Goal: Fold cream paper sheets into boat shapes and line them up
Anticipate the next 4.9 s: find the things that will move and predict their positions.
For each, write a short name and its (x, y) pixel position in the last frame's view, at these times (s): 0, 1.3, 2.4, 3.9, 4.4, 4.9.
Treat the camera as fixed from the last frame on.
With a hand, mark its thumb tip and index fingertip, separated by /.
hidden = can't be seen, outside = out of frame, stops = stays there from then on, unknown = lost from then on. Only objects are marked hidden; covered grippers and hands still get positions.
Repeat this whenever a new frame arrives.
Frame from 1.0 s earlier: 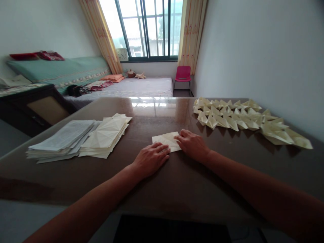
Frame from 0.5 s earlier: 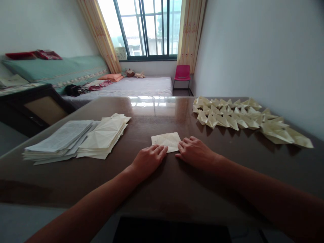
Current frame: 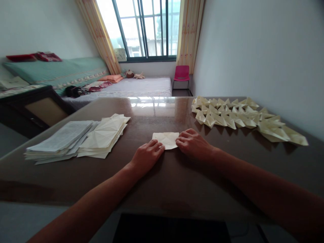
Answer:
left hand: (161, 152)/(165, 148) (158, 151)/(164, 149) (159, 152)/(161, 153) (158, 159)/(161, 155) (157, 150)/(164, 149) (160, 148)/(164, 140)
right hand: (179, 147)/(180, 148) (173, 142)/(172, 136) (170, 143)/(168, 142) (171, 156)/(168, 140) (173, 149)/(170, 140) (173, 141)/(168, 136)

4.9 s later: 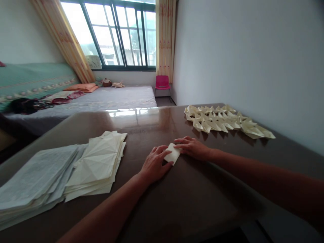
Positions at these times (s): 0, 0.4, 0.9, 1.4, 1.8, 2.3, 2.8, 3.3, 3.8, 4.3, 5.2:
cream paper sheet: (172, 154) (170, 149) (170, 140) (175, 148) (171, 151) (170, 151) (168, 151) (168, 150) (167, 150) (169, 150) (165, 147)
left hand: (171, 163)/(173, 153) (166, 157)/(169, 151) (162, 145)/(165, 143) (167, 156)/(171, 149) (170, 159)/(170, 159) (168, 166)/(171, 165) (167, 168)/(169, 168) (168, 166)/(173, 163) (168, 166)/(172, 164) (169, 164)/(171, 163) (161, 160)/(163, 159)
right hand: (180, 152)/(174, 147) (177, 139)/(173, 135) (178, 137)/(172, 132) (175, 140)/(174, 139) (183, 161)/(173, 146) (183, 161)/(178, 159) (174, 152)/(179, 153) (174, 152)/(179, 152) (175, 156)/(178, 155) (180, 158)/(176, 158) (176, 149)/(171, 151)

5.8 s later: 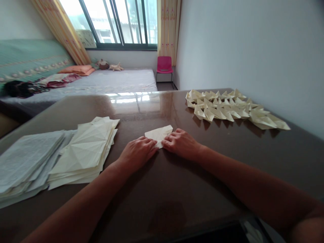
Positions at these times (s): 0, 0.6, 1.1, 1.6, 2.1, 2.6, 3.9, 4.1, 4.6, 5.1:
cream paper sheet: (159, 136) (159, 136) (161, 137) (162, 137) (162, 138) (163, 137) (164, 136) (163, 135) (162, 139) (166, 146)
left hand: (157, 148)/(156, 146) (149, 151)/(153, 150) (159, 151)/(161, 151) (160, 142)/(158, 145) (158, 142)/(158, 137) (159, 143)/(162, 136) (161, 150)/(165, 146) (162, 150)/(164, 145) (158, 144)/(156, 129) (153, 138)/(157, 126)
right hand: (165, 146)/(166, 145) (163, 148)/(165, 145) (170, 147)/(170, 147) (168, 145)/(168, 144) (169, 144)/(167, 145) (169, 145)/(169, 148) (170, 141)/(168, 128) (167, 145)/(166, 125) (171, 137)/(171, 137) (173, 142)/(167, 139)

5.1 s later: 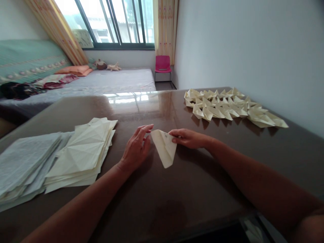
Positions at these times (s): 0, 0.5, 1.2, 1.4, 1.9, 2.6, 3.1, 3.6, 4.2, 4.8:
left hand: (151, 138)/(155, 127) (164, 159)/(166, 147) (163, 154)/(164, 148) (161, 154)/(163, 151) (159, 145)/(159, 145) (165, 154)/(167, 150) (164, 154)/(167, 150) (160, 150)/(156, 151) (157, 148)/(155, 148) (158, 148)/(161, 134)
right hand: (172, 143)/(165, 140) (167, 137)/(166, 134) (174, 151)/(169, 149) (173, 148)/(171, 152) (174, 142)/(175, 144) (174, 142)/(175, 141) (175, 146)/(172, 145) (184, 153)/(184, 154) (173, 146)/(171, 140) (172, 147)/(172, 143)

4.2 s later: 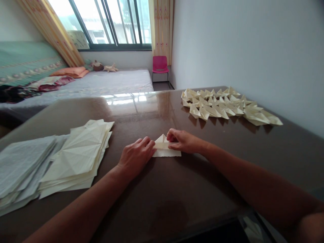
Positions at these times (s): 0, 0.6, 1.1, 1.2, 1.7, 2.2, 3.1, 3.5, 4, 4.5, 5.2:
cream paper sheet: (164, 146) (164, 148) (159, 139) (158, 136) (160, 140) (163, 141) (163, 140) (164, 140) (164, 140) (163, 145) (160, 143)
left hand: (155, 148)/(152, 148) (155, 149)/(158, 135) (154, 142)/(152, 136) (156, 141)/(153, 136) (154, 147)/(158, 141) (155, 146)/(154, 149) (158, 151)/(165, 145) (156, 153)/(161, 147) (151, 151)/(156, 147) (160, 150)/(164, 141) (160, 153)/(160, 152)
right hand: (170, 146)/(169, 140) (169, 147)/(169, 143) (162, 141)/(164, 130) (161, 142)/(162, 131) (165, 143)/(164, 142) (173, 142)/(171, 144) (172, 141)/(169, 139) (178, 149)/(175, 148) (174, 140)/(176, 139) (169, 149)/(167, 144) (170, 147)/(173, 147)

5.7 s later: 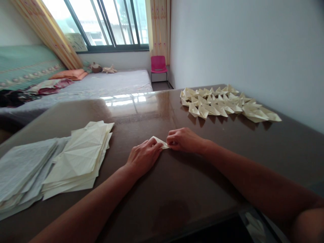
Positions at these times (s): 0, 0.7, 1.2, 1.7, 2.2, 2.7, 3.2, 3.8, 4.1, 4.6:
cream paper sheet: (159, 143) (159, 143) (161, 144) (162, 145) (160, 145) (156, 148) (158, 145) (161, 138) (165, 137) (165, 145)
left hand: (162, 149)/(162, 148) (161, 149)/(162, 145) (160, 149)/(163, 139) (160, 147)/(164, 137) (161, 148)/(161, 138) (163, 152)/(155, 144) (160, 148)/(159, 138) (170, 159)/(168, 149) (161, 151)/(161, 152) (161, 155)/(156, 155)
right hand: (171, 145)/(172, 147) (175, 149)/(173, 152) (168, 143)/(167, 141) (168, 144)/(169, 145) (167, 146)/(168, 145) (166, 147)/(166, 145) (166, 142)/(168, 144) (166, 147)/(170, 154) (169, 151)/(172, 156) (175, 136)/(175, 137)

